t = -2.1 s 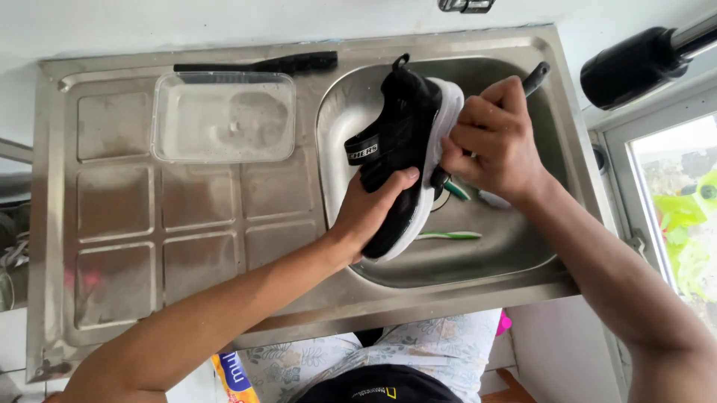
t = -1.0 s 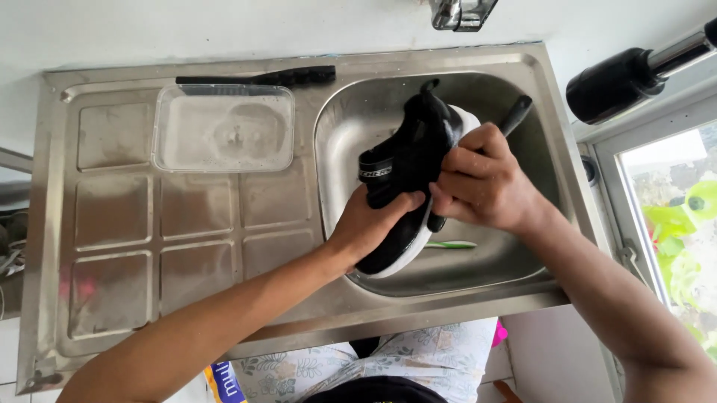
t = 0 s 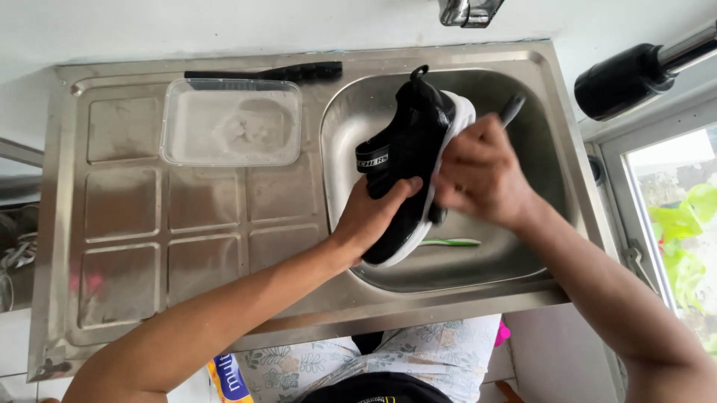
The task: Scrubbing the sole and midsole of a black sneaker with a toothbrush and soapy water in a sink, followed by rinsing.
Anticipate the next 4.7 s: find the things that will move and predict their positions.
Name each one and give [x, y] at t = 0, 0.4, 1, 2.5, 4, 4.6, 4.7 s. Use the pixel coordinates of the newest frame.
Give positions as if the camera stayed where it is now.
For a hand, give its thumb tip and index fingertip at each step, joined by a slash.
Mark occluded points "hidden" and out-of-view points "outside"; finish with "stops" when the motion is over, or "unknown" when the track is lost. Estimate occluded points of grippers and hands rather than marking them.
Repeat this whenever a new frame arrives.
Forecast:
black sneaker with white sole: [412, 168] [410, 165] [389, 154] [400, 158] [415, 173] stops
black toothbrush: [477, 159] [494, 148] [474, 174] [481, 141] [489, 151] [507, 126] [479, 155]
left hand: [429, 176]/[410, 180] [429, 176]/[404, 177] [407, 155]/[389, 166] [416, 164]/[394, 167] [426, 182]/[410, 188] [430, 177]/[411, 189] [428, 176]/[412, 185]
right hand: [430, 174]/[456, 187] [435, 165]/[463, 181] [427, 197]/[447, 203] [433, 156]/[461, 168] [435, 171]/[461, 183] [449, 136]/[478, 155] [432, 163]/[462, 178]

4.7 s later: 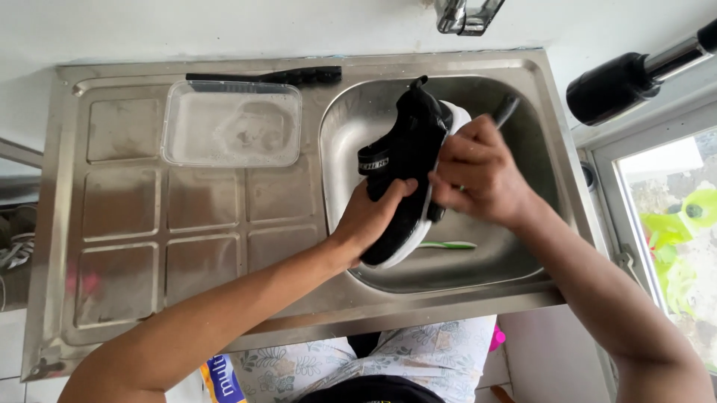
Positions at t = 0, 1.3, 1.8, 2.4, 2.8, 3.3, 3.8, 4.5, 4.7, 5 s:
black sneaker with white sole: [410, 171] [393, 162] [389, 160] [389, 159] [392, 162] [387, 159] [384, 157] [386, 158] [383, 157] [375, 158]
black toothbrush: [474, 158] [481, 148] [481, 156] [486, 144] [488, 139] [486, 136] [479, 151] [466, 183] [478, 163] [463, 194]
left hand: [424, 178]/[409, 187] [408, 159]/[393, 170] [402, 156]/[390, 169] [404, 158]/[391, 169] [406, 161]/[393, 170] [404, 157]/[391, 169] [398, 148]/[386, 162] [395, 153]/[381, 164] [393, 151]/[378, 162] [385, 154]/[372, 164]
right hand: [428, 165]/[457, 180] [437, 146]/[458, 173] [437, 152]/[458, 183] [441, 136]/[462, 167] [441, 129]/[462, 160] [446, 125]/[464, 159] [432, 143]/[459, 172] [418, 204]/[439, 213] [423, 180]/[451, 189] [409, 208]/[431, 219]

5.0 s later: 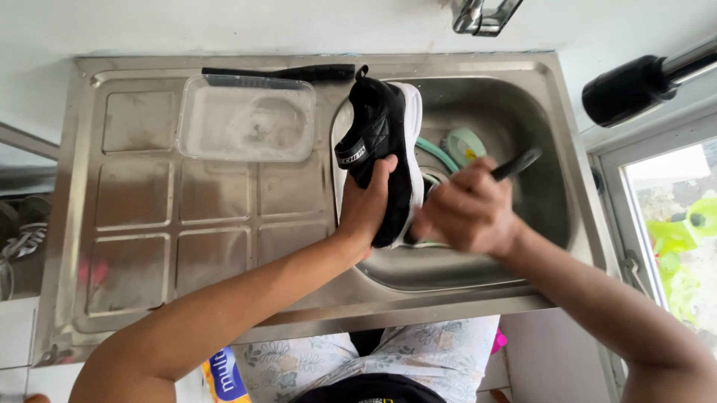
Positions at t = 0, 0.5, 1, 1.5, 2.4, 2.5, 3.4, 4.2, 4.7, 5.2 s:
black sneaker with white sole: [385, 157] [382, 156] [403, 160] [404, 157] [404, 159] [412, 160] [418, 151] [499, 128] [493, 117] [482, 142]
black toothbrush: [473, 194] [446, 226] [487, 160] [495, 147] [493, 156] [504, 136] [531, 63] [530, 115] [530, 145] [522, 179]
left hand: [396, 152]/[382, 163] [396, 145]/[382, 156] [422, 156]/[401, 163] [420, 156]/[398, 163] [418, 157]/[401, 168] [424, 161]/[406, 171] [419, 164]/[422, 159] [507, 150]/[481, 142] [494, 141]/[480, 134] [481, 170]/[470, 155]
right hand: [419, 206]/[440, 218] [397, 238]/[415, 245] [439, 168]/[460, 187] [444, 144]/[467, 174] [444, 152]/[465, 182] [461, 124]/[477, 155] [525, 37]/outside [507, 116]/[503, 121] [522, 118]/[499, 143] [514, 152]/[502, 149]

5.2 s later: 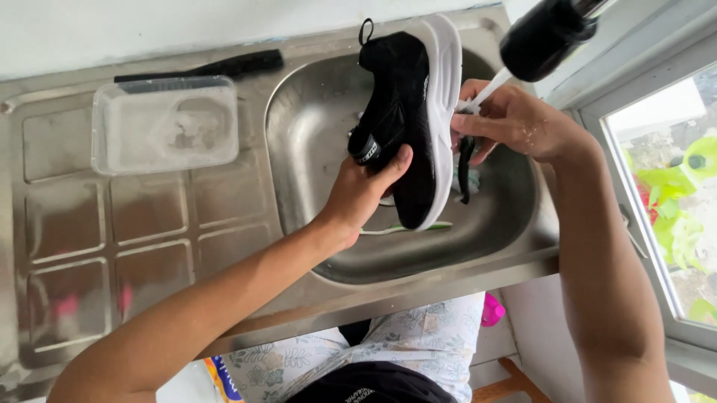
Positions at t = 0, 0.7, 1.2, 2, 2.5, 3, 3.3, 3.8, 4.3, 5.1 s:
black sneaker with white sole: [412, 118] [362, 133] [372, 137] [361, 147] [356, 144] [350, 144] [343, 147] [359, 140] [369, 173] [326, 193]
black toothbrush: [466, 151] [448, 157] [448, 136] [447, 102] [426, 39] [413, 31] [426, 74] [401, 135] [410, 175] [374, 173]
left hand: [409, 150]/[407, 133] [341, 171]/[346, 160] [356, 180]/[349, 174] [345, 158]/[371, 169] [339, 152]/[365, 150] [371, 159]/[355, 146] [359, 168]/[352, 156] [332, 162]/[335, 144] [366, 227]/[366, 149] [324, 120]/[326, 143]
right hand: [451, 123]/[442, 122] [447, 107]/[447, 130] [420, 189]/[417, 183] [443, 132]/[438, 115] [440, 5]/[423, 6] outside/[454, 6] [419, 33]/[420, 59] [379, 114]/[373, 129] [384, 178]/[373, 166] [353, 155]/[362, 204]

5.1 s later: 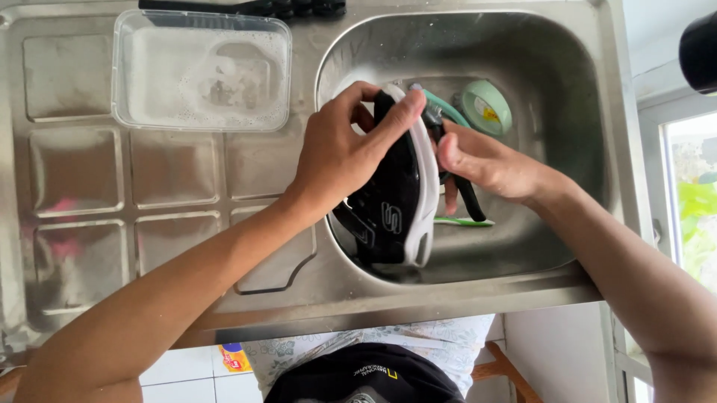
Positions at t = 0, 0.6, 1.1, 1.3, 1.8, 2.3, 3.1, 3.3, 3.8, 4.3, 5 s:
black sneaker with white sole: [394, 185] [411, 182] [406, 188] [406, 198] [400, 189] [390, 222] [402, 93] [414, 136] [424, 180] [421, 181] [409, 185]
black toothbrush: [457, 170] [470, 148] [470, 39] [325, 28] [410, 13] [462, 114] [483, 112] [564, 75] [515, 110] [513, 116] [484, 152]
left hand: [416, 99]/[398, 122] [426, 98]/[416, 95] [404, 101]/[399, 116] [404, 106]/[398, 115] [431, 98]/[429, 97] [451, 133]/[430, 154] [385, 61]/[325, 72] [394, 82]/[387, 76] [447, 137]/[432, 160] [443, 132]/[419, 161] [436, 128]/[410, 162]
right hand: [448, 148]/[425, 198] [458, 128]/[446, 162] [474, 52]/[452, 2] [319, 33]/[307, 17] [420, 24]/[408, 9] [447, 125]/[417, 129] [463, 134]/[472, 145] [579, 50]/[559, 98] [452, 133]/[498, 120] [466, 105]/[498, 126] [446, 158]/[473, 165]

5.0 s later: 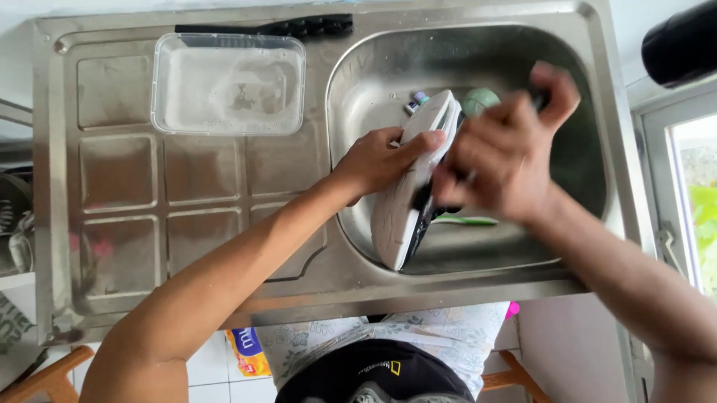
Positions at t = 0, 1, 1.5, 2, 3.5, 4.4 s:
black toothbrush: [479, 151] [501, 120] [499, 127] [490, 135] [481, 155] [479, 196]
left hand: [437, 132]/[416, 165] [442, 131]/[420, 162] [437, 131]/[421, 156] [436, 132]/[423, 152] [435, 135]/[424, 151] [445, 136]/[418, 156]
right hand: [445, 157]/[471, 164] [457, 112]/[486, 130] [464, 116]/[486, 134] [449, 125]/[478, 148] [443, 153]/[471, 168] [436, 224]/[462, 209]

